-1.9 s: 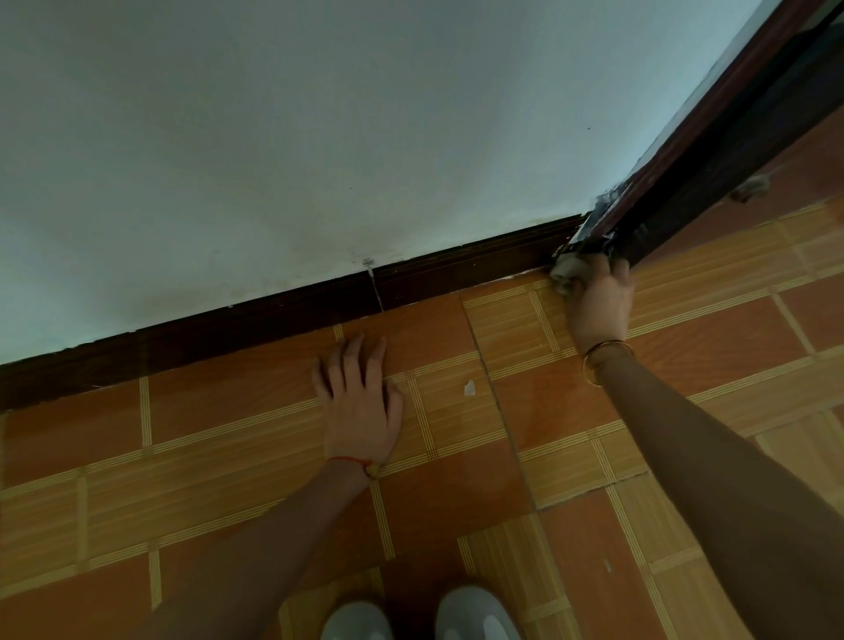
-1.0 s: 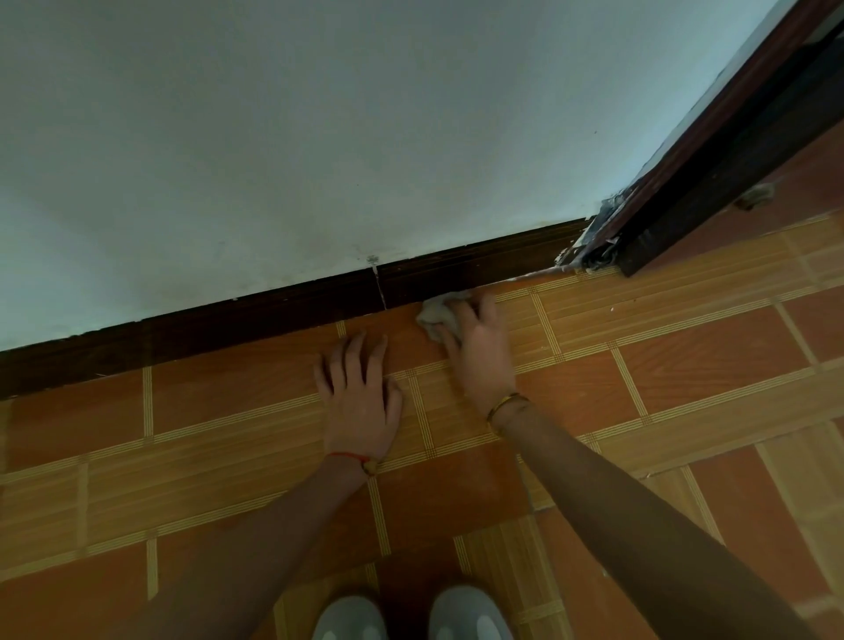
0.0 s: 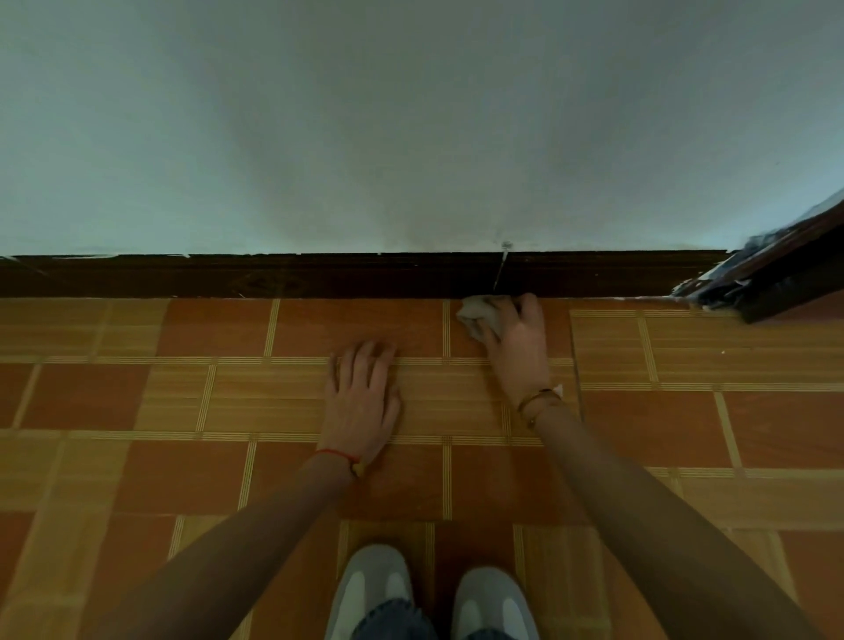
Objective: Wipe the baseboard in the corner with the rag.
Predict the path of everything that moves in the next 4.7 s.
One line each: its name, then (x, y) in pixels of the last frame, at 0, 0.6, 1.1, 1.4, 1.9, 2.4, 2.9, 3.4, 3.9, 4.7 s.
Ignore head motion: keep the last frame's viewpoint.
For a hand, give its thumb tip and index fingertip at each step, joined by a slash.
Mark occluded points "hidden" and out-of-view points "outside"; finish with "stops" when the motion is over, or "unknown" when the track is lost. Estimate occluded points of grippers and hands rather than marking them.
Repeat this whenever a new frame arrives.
crumpled grey rag: (479, 315) (447, 315) (507, 310) (408, 317) (586, 312) (485, 285) (523, 287) (647, 286) (480, 296) (428, 291)
right hand: (487, 326)/(492, 305) (454, 328)/(458, 306) (511, 323)/(523, 303) (420, 328)/(419, 303) (591, 318)/(611, 310) (492, 281)/(518, 278) (529, 288)/(555, 279) (646, 300)/(680, 285) (487, 307)/(505, 289) (436, 297)/(453, 284)

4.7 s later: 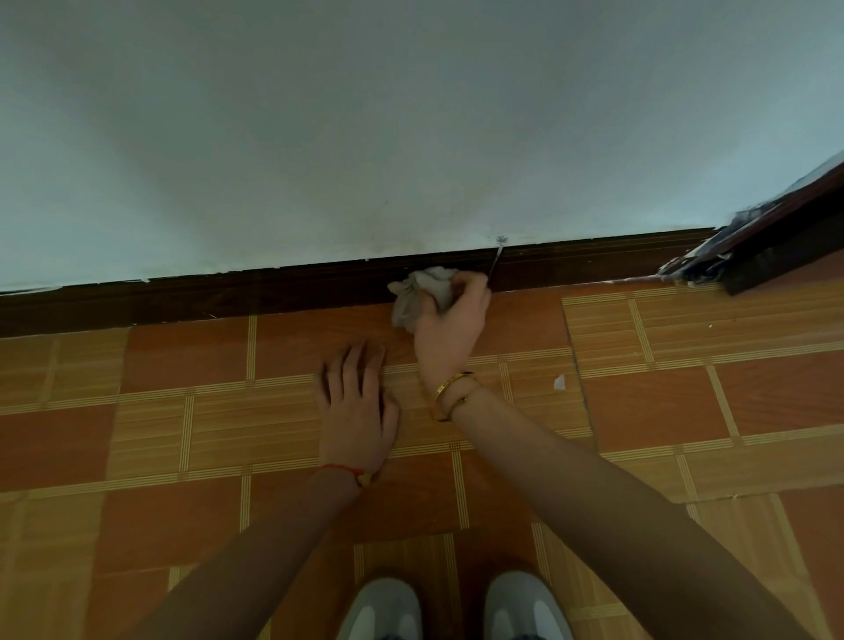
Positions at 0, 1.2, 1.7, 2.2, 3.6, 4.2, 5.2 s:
crumpled grey rag: (422, 293) (510, 281) (559, 272) (544, 275) (557, 291) (538, 308) (589, 300)
left hand: (385, 391)/(374, 352) (387, 390)/(376, 352) (384, 389)/(376, 353) (454, 373)/(447, 335) (459, 370)/(453, 332) stops
right hand: (431, 298)/(448, 284) (513, 284)/(537, 272) (565, 274)/(588, 259) (553, 285)/(573, 263) (559, 303)/(572, 277) (545, 313)/(552, 293) (585, 311)/(606, 292)

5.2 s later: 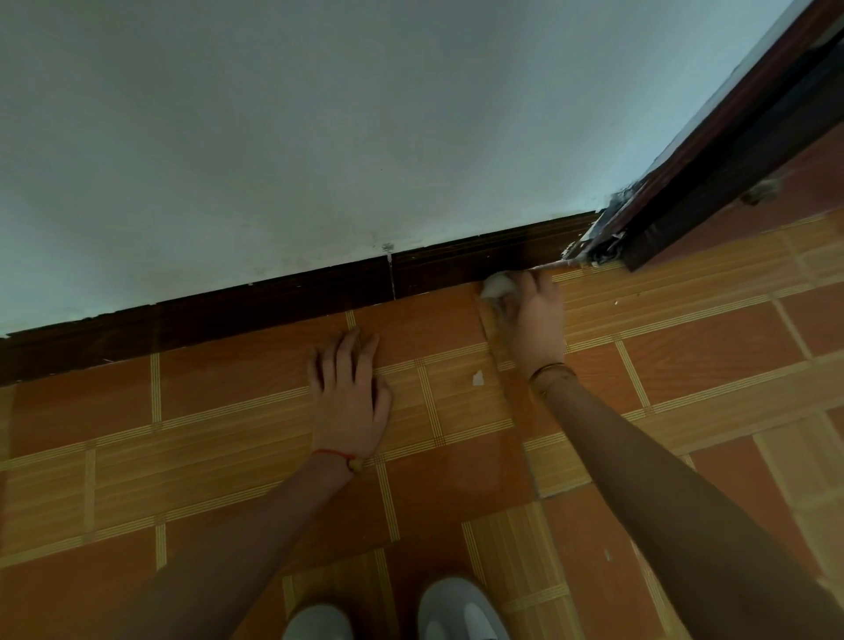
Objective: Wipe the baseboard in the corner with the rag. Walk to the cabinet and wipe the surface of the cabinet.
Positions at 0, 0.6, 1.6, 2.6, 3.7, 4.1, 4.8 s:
crumpled grey rag: (498, 290) (349, 335) (312, 336) (433, 309) (405, 331) (326, 254) hidden
left hand: (379, 378)/(370, 339) (312, 403)/(304, 367) (293, 411)/(283, 373) (327, 398)/(324, 363) (346, 417)/(340, 381) (172, 378)/(171, 330) unknown
right hand: (496, 302)/(514, 280) (366, 348)/(358, 319) (329, 347)/(319, 321) (444, 323)/(444, 299) (420, 339)/(410, 318) (338, 265)/(315, 217) unknown

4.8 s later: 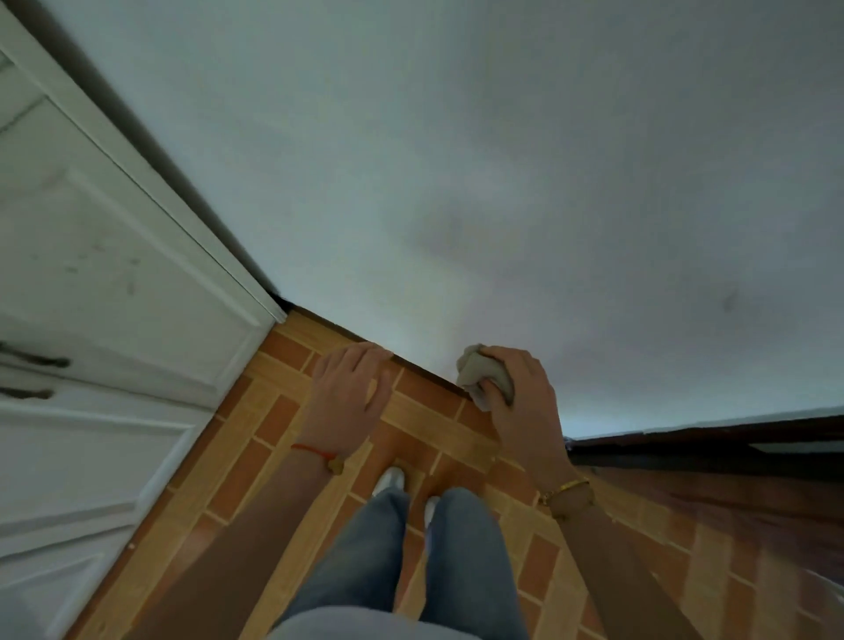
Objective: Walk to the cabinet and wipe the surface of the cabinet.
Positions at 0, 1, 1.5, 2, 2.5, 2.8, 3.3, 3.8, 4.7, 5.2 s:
crumpled grey rag: (483, 375) outside outside outside outside outside outside outside outside outside
left hand: (381, 374)/(386, 360) outside outside outside outside unknown
right hand: (487, 386)/(481, 358) outside outside outside outside outside outside unknown

